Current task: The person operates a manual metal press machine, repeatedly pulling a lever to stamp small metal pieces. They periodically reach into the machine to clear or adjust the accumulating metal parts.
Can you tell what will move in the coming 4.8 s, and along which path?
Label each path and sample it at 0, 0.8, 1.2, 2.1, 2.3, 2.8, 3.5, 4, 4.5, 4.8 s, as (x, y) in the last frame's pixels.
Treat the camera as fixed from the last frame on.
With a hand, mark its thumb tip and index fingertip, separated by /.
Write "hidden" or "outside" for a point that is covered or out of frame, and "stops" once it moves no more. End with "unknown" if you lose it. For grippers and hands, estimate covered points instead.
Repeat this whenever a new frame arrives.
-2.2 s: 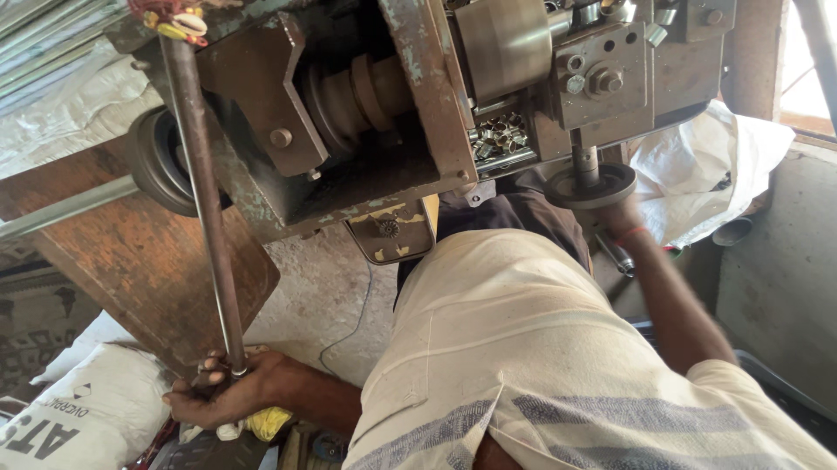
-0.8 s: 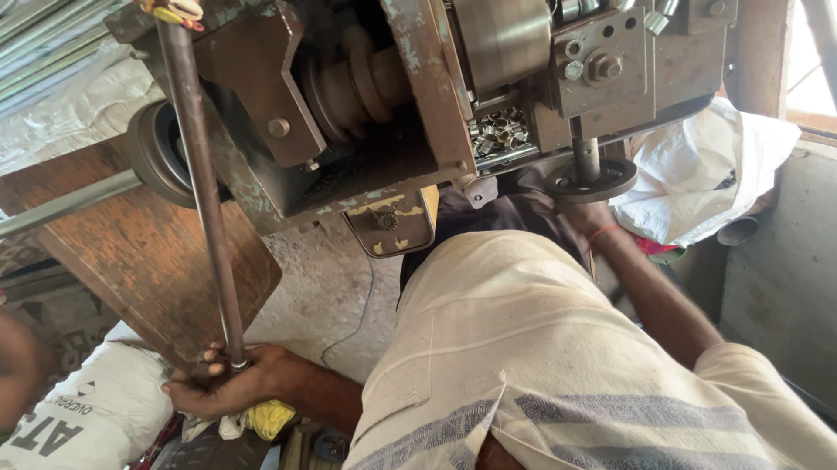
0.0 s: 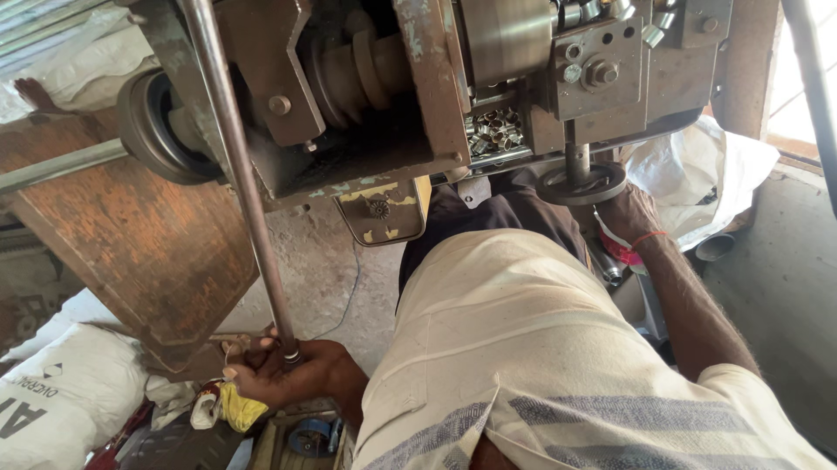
long steel lever with knob end: (239, 170) (228, 172) (226, 171) (253, 178) (251, 179) (430, 147) (330, 102) (216, 132) (207, 148) (210, 148)
round metal handwheel: (581, 181) (579, 182) (577, 187) (581, 193) (583, 183) (641, 263) (618, 179) (582, 149) (590, 139) (593, 147)
left hand: (229, 380)/(258, 349) (209, 377)/(225, 351) (202, 379)/(216, 352) (212, 380)/(222, 352) (217, 382)/(221, 355) (301, 288)/(286, 282) (231, 290)/(245, 277) (199, 310)/(193, 306) (182, 330)/(195, 321) (180, 329)/(194, 316)
right hand: (593, 197)/(598, 174) (590, 212)/(575, 208) (561, 195)/(557, 189) (544, 212)/(537, 193) (551, 200)/(542, 186) (581, 267)/(587, 260) (583, 177)/(586, 176) (552, 160)/(549, 151) (544, 166)/(544, 171) (611, 146)/(603, 141)

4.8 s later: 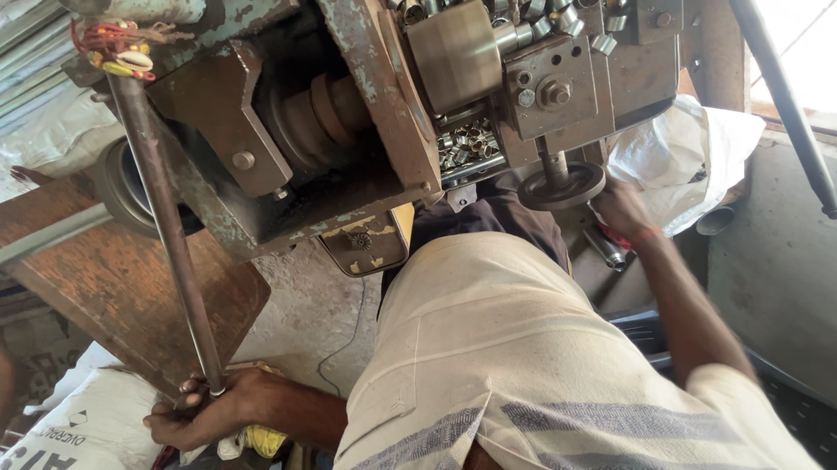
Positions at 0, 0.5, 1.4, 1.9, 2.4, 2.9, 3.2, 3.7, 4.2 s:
long steel lever with knob end: (169, 232) (166, 234) (174, 234) (175, 236) (176, 229) (178, 227) (198, 224) (190, 222) (197, 225)
left hand: (146, 425)/(162, 406) (139, 434)/(159, 415) (146, 429)/(167, 415) (146, 431)/(163, 415) (147, 432)/(163, 411) (145, 430)/(168, 413) (213, 402)/(214, 397) (182, 428)/(204, 404) (190, 414)/(208, 396)
right hand: (578, 185)/(571, 177) (577, 198)/(569, 193) (624, 184)/(591, 217) (629, 176)/(608, 213) (611, 187)/(584, 214) (565, 219)/(553, 220) (559, 210)/(571, 197) (558, 199)/(566, 190) (545, 209)/(556, 202)

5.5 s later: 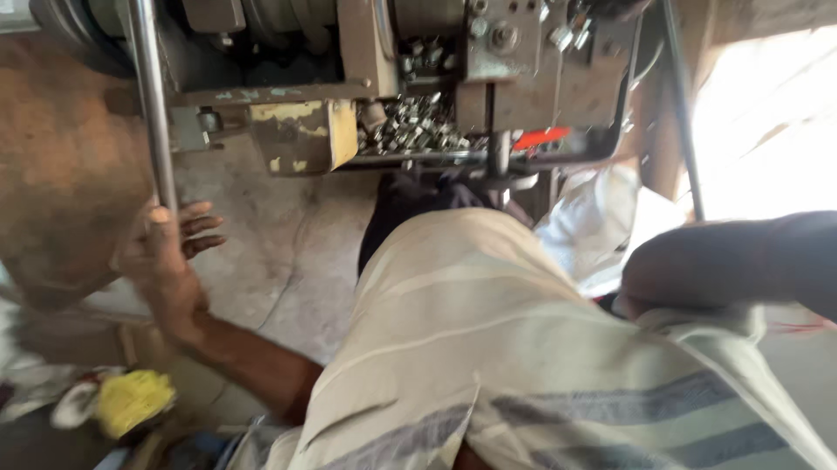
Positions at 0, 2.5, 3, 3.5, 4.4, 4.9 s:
long steel lever with knob end: (152, 91) (175, 102) (178, 102) (179, 101) (141, 72) (132, 72)
left hand: (159, 213)/(181, 202) (177, 219)/(197, 218) (177, 221)/(197, 218) (176, 219)/(194, 217) (157, 215)/(174, 212) (155, 213)/(174, 213)
right hand: (628, 174)/(627, 140) outside unknown

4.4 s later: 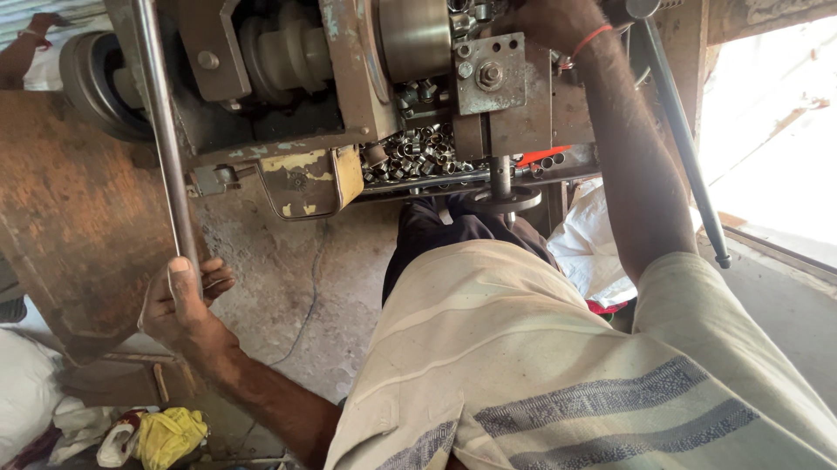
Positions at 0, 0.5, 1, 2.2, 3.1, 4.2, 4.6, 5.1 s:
long steel lever with knob end: (162, 124) (159, 120) (166, 127) (171, 170) (181, 210) (188, 179) stops
bunch of small shiny metal rings: (418, 151) (418, 151) (418, 151) (418, 151) (418, 151) (418, 154) (422, 133) (421, 129)
left hand: (175, 262)/(190, 256) (173, 261)/(191, 257) (174, 260)/(189, 255) (173, 271)/(190, 272) (187, 335)/(192, 292) (417, 141)/(440, 144) (396, 122)/(430, 114) (402, 123)/(431, 112)
right hand: (499, 27)/(495, 22) (478, 18)/(467, 16) (480, 8)/(472, 14) outside/(562, 3) (452, 221)/(442, 216) (418, 106)/(425, 88) (432, 131)/(421, 87) (429, 142)/(420, 113)

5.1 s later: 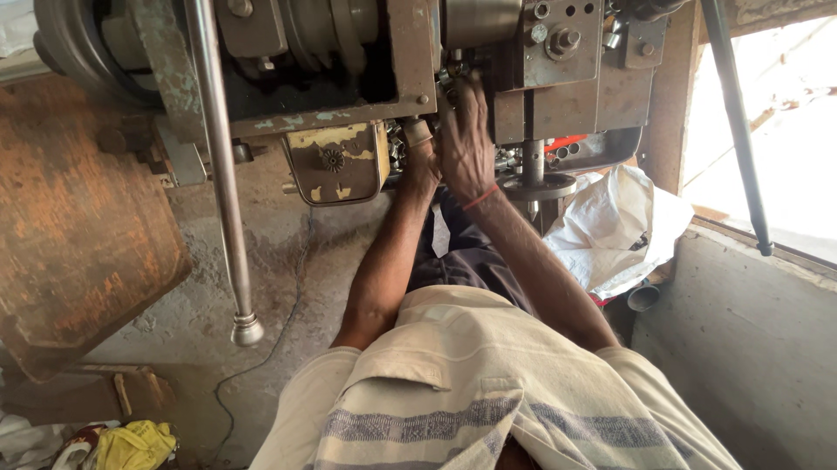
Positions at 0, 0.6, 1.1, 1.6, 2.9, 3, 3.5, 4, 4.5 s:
bunch of small shiny metal rings: (442, 111) (441, 114) (440, 116) (442, 126) (431, 141) stops
left hand: (414, 104)/(443, 94) (415, 98)/(435, 101) (416, 102)/(437, 94) (423, 94)/(430, 99) (345, 148)/(362, 125) (343, 154)/(357, 135) (414, 138)/(430, 130) (414, 114)/(433, 110) (411, 104)/(432, 96)
right hand: (449, 126)/(445, 93) (430, 92)/(443, 82) (448, 123)/(442, 84) (453, 136)/(444, 113) (448, 156)/(438, 157) (451, 142)/(440, 133) (439, 92)/(446, 83) (428, 79)/(430, 55) (432, 104)/(432, 65)

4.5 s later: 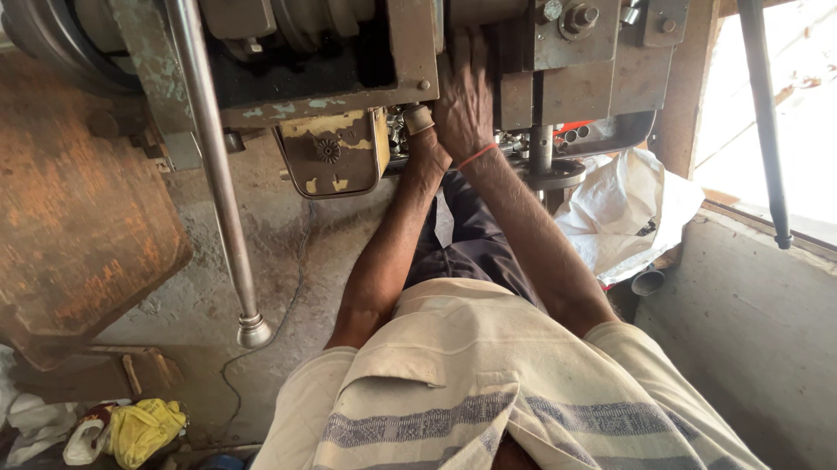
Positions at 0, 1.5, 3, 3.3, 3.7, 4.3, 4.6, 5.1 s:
bunch of small shiny metal rings: (432, 124) (432, 130) (456, 126) (458, 127) (438, 129) (450, 136) (449, 137) hidden
left hand: (415, 87)/(438, 78) (414, 95)/(437, 83) (441, 115)/(451, 113) (444, 116)/(445, 94) (428, 112)/(438, 100) (429, 107)/(446, 97) (421, 102)/(440, 100) (439, 110)/(437, 99)
right hand: (438, 87)/(438, 44) (423, 78)/(436, 51) (461, 147)/(473, 111) (459, 144)/(469, 109) (450, 92)/(454, 47) (429, 54)/(432, 34) (432, 59)/(433, 39) (440, 95)/(461, 65)

